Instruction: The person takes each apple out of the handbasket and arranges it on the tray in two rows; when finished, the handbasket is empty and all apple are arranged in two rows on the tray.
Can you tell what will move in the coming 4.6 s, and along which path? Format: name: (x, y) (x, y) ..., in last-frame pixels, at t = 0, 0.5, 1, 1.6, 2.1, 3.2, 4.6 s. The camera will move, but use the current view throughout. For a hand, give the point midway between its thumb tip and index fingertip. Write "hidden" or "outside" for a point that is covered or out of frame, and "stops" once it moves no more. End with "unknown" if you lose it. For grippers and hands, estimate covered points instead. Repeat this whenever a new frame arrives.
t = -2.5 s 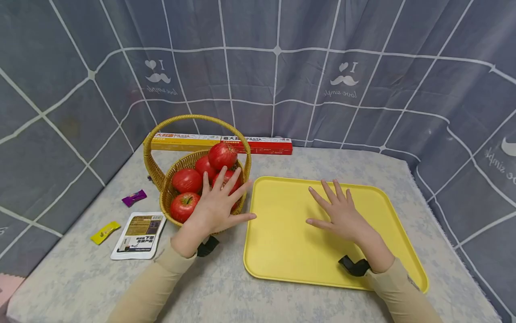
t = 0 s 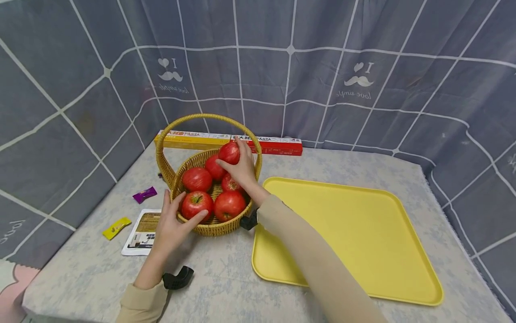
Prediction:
red apple: (231, 153) (221, 161) (232, 193) (278, 190) stops
right hand: (224, 147) (215, 154) (228, 185) (276, 184) (278, 181) (278, 168) (226, 199)

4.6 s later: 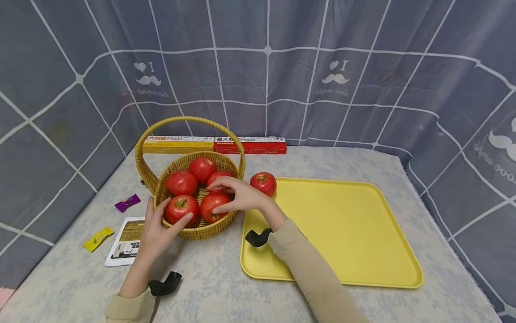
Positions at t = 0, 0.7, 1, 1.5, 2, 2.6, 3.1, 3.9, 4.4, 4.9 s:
red apple: (215, 206) (213, 208) (213, 208) (214, 203) (251, 183) (294, 171) (304, 177) (314, 186) stops
right hand: (209, 201) (205, 207) (205, 207) (208, 203) (249, 176) (295, 158) (304, 165) (315, 172) (322, 153) (288, 146)

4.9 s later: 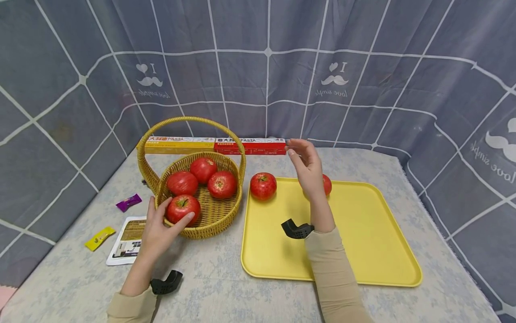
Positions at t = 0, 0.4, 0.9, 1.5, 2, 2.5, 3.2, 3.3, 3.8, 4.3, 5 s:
red apple: (222, 185) (222, 185) (221, 185) (210, 192) (209, 193) (210, 195) (234, 193) (244, 189) (312, 162) (347, 162) (356, 182)
right hand: (288, 146) (235, 172) (213, 184) (204, 180) (202, 194) (205, 196) (226, 192) (238, 188) (308, 158) (346, 160) (355, 178)

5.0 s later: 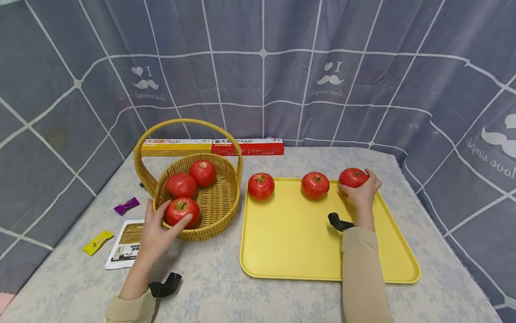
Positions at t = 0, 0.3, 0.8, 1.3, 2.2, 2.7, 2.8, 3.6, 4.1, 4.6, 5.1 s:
red apple: (182, 213) (182, 213) (182, 213) (182, 213) (182, 213) (181, 212) (181, 213) (208, 194) (246, 217) (256, 239) (251, 241)
right hand: (353, 176) (360, 181) (372, 158) (301, 147) (188, 194) (180, 207) (180, 208) (205, 194) (246, 217) (257, 239) (229, 209)

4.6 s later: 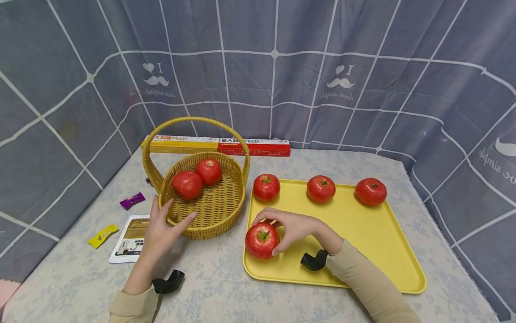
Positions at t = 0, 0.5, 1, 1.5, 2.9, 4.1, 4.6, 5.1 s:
red apple: (187, 185) (187, 185) (187, 185) (187, 185) (192, 176) (325, 225) (331, 239) (331, 241)
right hand: (261, 240) (235, 209) (185, 163) (178, 178) (188, 162) (317, 209) (323, 226) (322, 219)

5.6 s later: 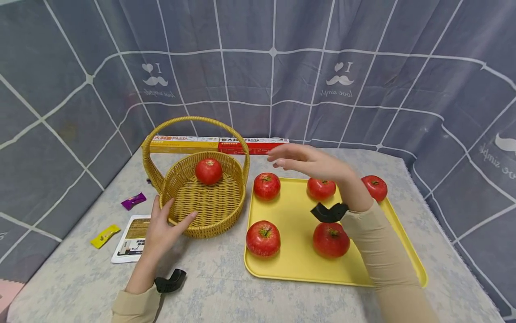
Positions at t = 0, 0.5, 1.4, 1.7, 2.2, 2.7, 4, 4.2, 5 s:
red apple: (209, 171) (209, 171) (207, 171) (207, 170) (191, 177) (182, 189) (199, 188) (211, 186) (359, 191)
right hand: (271, 162) (199, 146) (200, 165) (202, 167) (191, 174) (182, 186) (192, 188) (210, 184) (357, 190)

